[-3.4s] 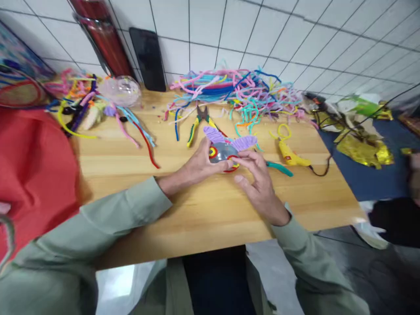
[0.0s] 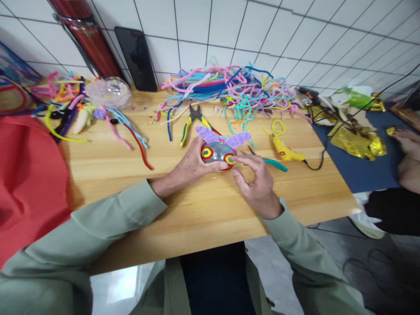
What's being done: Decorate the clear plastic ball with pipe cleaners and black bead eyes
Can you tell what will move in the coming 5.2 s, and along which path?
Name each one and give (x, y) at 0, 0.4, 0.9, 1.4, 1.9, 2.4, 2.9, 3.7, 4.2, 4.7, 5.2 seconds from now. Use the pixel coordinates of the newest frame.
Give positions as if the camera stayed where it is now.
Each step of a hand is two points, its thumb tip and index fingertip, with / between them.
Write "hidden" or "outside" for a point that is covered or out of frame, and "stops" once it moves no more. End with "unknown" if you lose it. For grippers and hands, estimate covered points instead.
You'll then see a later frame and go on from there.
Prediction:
clear plastic ball with purple pipe-cleaner ears: (219, 154) (218, 154) (219, 154) (219, 154) (220, 150) (228, 146) (231, 136) stops
right hand: (233, 170)/(233, 159) (235, 172)/(236, 157) (236, 171)/(237, 156) (231, 166)/(227, 159) (246, 154)/(245, 155) (239, 159)/(240, 156) unknown

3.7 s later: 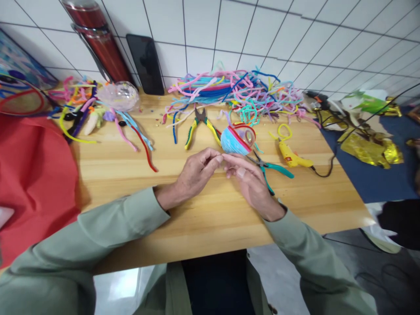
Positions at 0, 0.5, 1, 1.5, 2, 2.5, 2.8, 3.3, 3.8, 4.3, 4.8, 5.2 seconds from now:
left hand: (224, 158)/(221, 165) (220, 160)/(219, 160) (214, 159)/(217, 163) (212, 158)/(213, 163) (218, 160)/(218, 162) (214, 158)/(215, 164) (217, 158)/(217, 162) (214, 161)/(212, 167) (216, 161)/(217, 164) (211, 157)/(211, 162) (222, 155)/(215, 164) (228, 165)/(222, 166)
right hand: (235, 169)/(223, 157) (237, 168)/(220, 157) (233, 170)/(222, 158) (234, 170)/(221, 162) (235, 167)/(223, 160) (233, 167)/(223, 163) (236, 164)/(225, 161) (231, 169)/(220, 163) (233, 167)/(223, 161) (227, 169)/(220, 164) (241, 156)/(232, 164) (241, 160)/(227, 159)

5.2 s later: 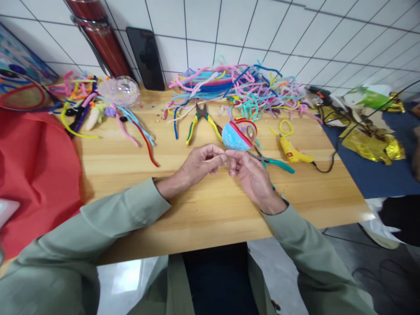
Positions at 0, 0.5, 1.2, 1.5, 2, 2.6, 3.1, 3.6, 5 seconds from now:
clear plastic ball with purple pipe-cleaner ears: (238, 136) (238, 136) (238, 136) (238, 136) (237, 136) (229, 150) (217, 152) (213, 157) (209, 162)
left hand: (229, 159)/(224, 161) (230, 156)/(224, 162) (232, 157)/(223, 160) (207, 131)/(204, 131) (218, 145)/(216, 132) (232, 167)/(222, 145) (215, 170)/(208, 144) (202, 150)/(203, 148) (218, 180)/(207, 144)
right hand: (243, 154)/(228, 153) (234, 158)/(229, 155) (244, 159)/(243, 170) (245, 155)/(249, 153) (252, 132)/(251, 127) (252, 151)/(253, 154) (223, 153)/(229, 141) (216, 160)/(223, 143) (219, 167)/(215, 152)

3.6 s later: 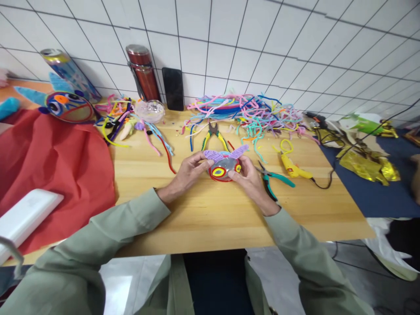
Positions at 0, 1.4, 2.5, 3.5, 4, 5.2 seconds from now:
left hand: (216, 162)/(216, 160) (228, 188)/(219, 157) (224, 181)/(217, 159) (225, 180)/(217, 158) (222, 176)/(217, 157) (223, 180)/(218, 158)
right hand: (227, 171)/(232, 157) (229, 177)/(226, 164) (245, 163)/(246, 168) (250, 161)/(250, 168) (247, 163)/(248, 168) (247, 168)/(248, 171)

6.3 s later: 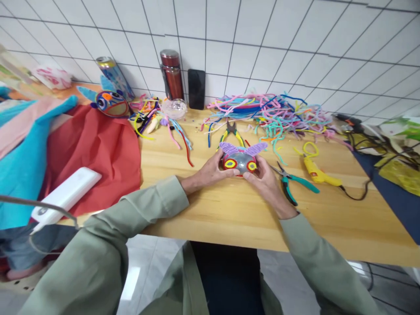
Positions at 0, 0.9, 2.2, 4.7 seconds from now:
clear plastic ball with purple pipe-cleaner ears: (240, 163) (216, 142) (237, 133) (235, 135)
left hand: (241, 173)/(235, 155) (223, 149)/(212, 137) (237, 145)/(227, 124) unknown
right hand: (242, 172)/(248, 154) (244, 152)/(244, 147) (244, 136)/(244, 130) (239, 138)/(244, 130)

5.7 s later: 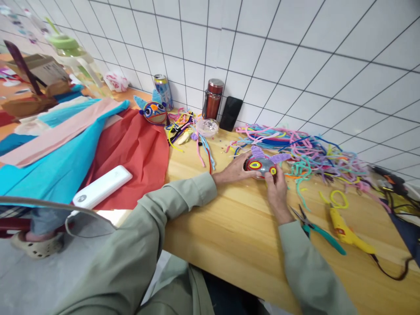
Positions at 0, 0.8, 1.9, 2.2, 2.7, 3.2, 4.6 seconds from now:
black bead: (199, 144) (199, 144) hidden hidden (222, 150) (246, 191) hidden
right hand: (267, 172)/(273, 162) (266, 171)/(273, 163) (262, 194)/(262, 206) (262, 195)/(260, 204) (261, 197)/(260, 206) (253, 201)/(254, 190) (252, 201)/(248, 202)

